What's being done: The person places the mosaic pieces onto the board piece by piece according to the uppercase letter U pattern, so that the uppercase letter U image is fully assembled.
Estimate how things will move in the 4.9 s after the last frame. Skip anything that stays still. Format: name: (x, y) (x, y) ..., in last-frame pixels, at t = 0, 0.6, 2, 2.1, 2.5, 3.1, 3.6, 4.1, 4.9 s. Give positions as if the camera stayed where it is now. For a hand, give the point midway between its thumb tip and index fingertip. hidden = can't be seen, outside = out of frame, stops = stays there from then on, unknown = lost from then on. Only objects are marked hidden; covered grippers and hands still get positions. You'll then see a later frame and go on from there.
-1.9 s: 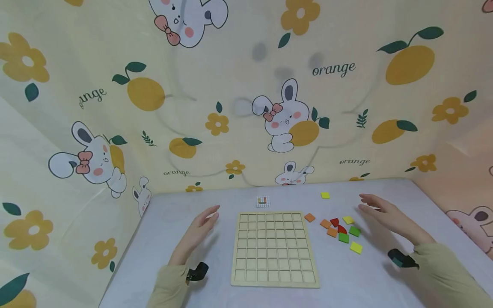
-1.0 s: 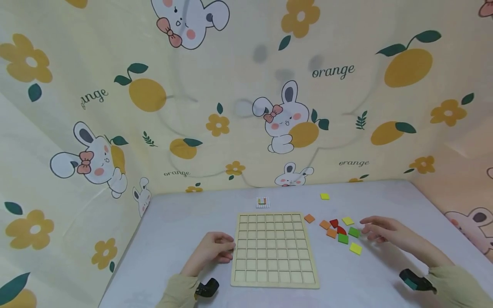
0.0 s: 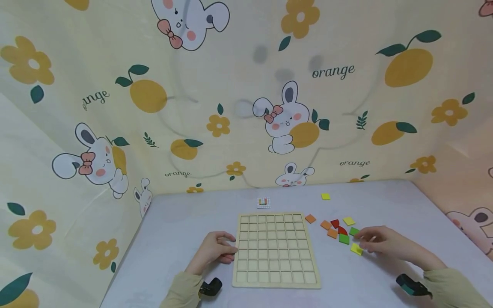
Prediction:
yellow square tile: (357, 249) (356, 249) (270, 219) (265, 220) (255, 223) stops
right hand: (360, 242) (358, 248) (274, 217) (270, 218) (259, 220) (257, 223) (258, 224) (266, 213) (311, 182)

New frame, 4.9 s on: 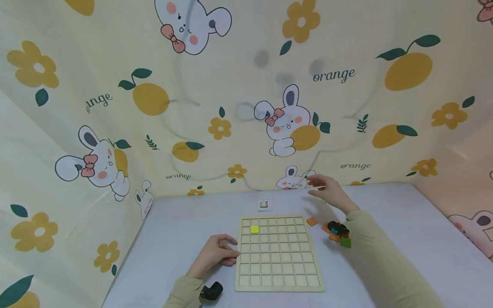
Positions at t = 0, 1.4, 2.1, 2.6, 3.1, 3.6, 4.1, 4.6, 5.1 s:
yellow square tile: hidden (325, 201) (326, 202) (325, 203) (317, 199) (291, 207) (262, 227) (255, 234) (255, 237)
right hand: (312, 185) (330, 199) (329, 202) (328, 201) (321, 196) (296, 204) (268, 224) (260, 231) (260, 233)

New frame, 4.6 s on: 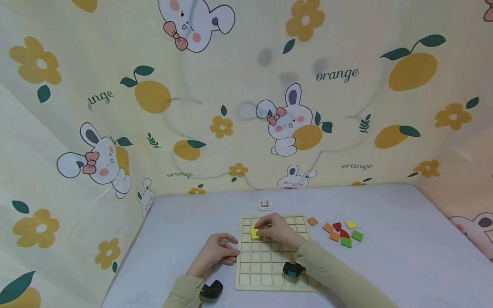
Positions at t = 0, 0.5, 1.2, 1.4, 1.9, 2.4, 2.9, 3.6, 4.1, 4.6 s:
right hand: (260, 230) (260, 232) (260, 235) (260, 235) (260, 235) (261, 235) (261, 237) (290, 224) (331, 214) (354, 219)

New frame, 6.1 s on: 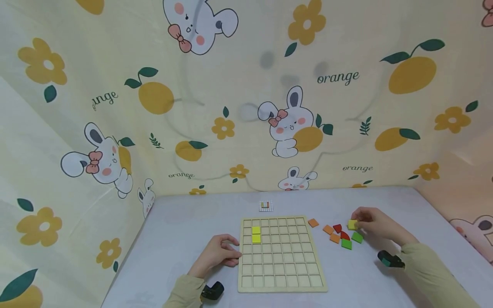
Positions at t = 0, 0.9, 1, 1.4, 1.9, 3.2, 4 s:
yellow square tile: (353, 224) (300, 217) (288, 220) (267, 235) (257, 245) stops
right hand: (356, 223) (304, 213) (293, 217) (271, 232) (261, 243) (262, 246) (274, 233)

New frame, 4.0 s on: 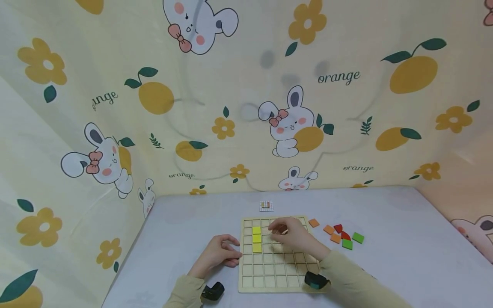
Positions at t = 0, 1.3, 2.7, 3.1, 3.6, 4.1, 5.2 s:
red quarter-circle tile: (338, 228) (338, 228) (341, 228) (330, 219) (303, 226) (274, 244) (258, 256)
right hand: (275, 233) (337, 225) (343, 226) (333, 217) (306, 225) (280, 242) (263, 251)

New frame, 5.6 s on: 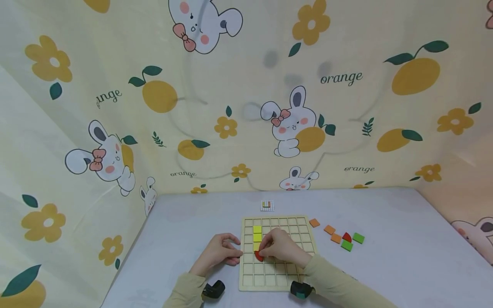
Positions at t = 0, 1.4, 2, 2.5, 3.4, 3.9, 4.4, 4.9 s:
right hand: (263, 252) (279, 238) (329, 225) (349, 229) (350, 236) stops

